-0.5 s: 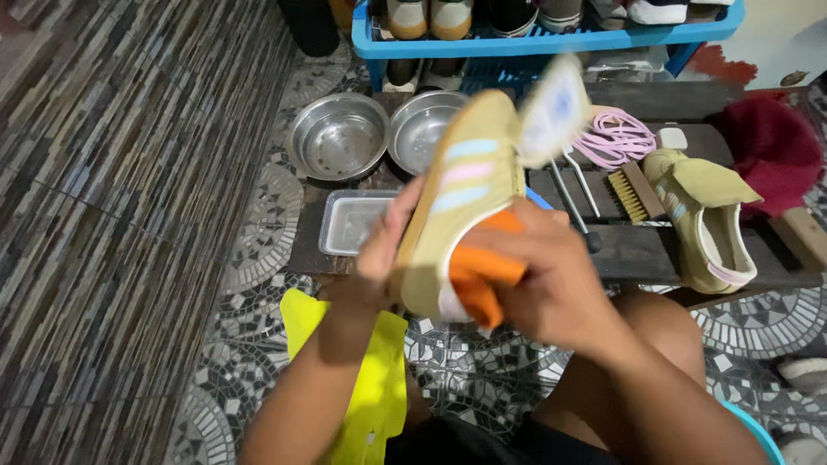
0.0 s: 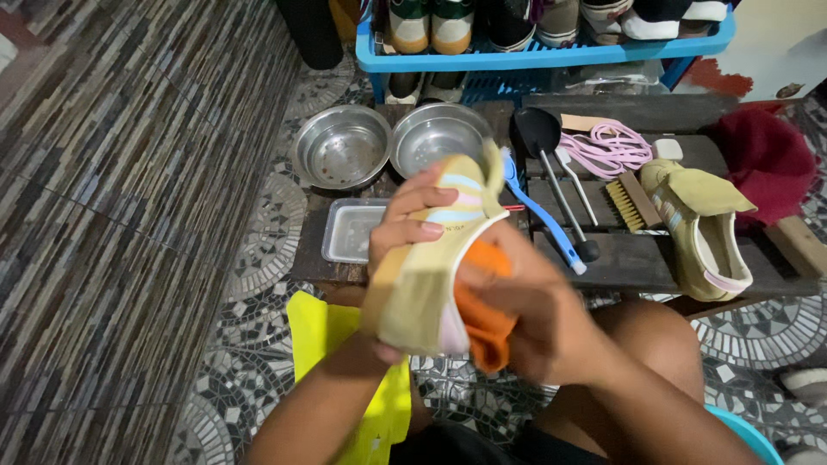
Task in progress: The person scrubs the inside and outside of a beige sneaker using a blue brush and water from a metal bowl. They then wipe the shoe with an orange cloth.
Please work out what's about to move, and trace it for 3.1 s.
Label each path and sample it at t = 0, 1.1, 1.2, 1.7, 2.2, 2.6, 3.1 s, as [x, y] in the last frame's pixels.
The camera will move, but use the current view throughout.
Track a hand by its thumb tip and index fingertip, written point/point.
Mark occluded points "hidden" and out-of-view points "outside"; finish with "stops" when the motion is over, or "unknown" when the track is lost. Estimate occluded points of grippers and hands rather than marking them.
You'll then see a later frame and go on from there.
beige sneaker with pastel stripes: [439, 252] [420, 256] [420, 253] [458, 267] [382, 227] stops
orange cloth: [485, 307] [458, 290] [458, 281] [501, 280] [546, 279] [582, 345] [595, 369]
left hand: [382, 348]/[436, 240] [361, 276]/[404, 236] [365, 273]/[403, 233] [385, 342]/[428, 279] [271, 220]/[320, 195] [266, 212]/[309, 184] [264, 209]/[309, 187]
right hand: [465, 317]/[438, 247] [450, 277]/[435, 267] [450, 274]/[437, 260] [480, 258]/[491, 259] [583, 289]/[553, 235] [620, 314]/[591, 274] [649, 384]/[610, 322]

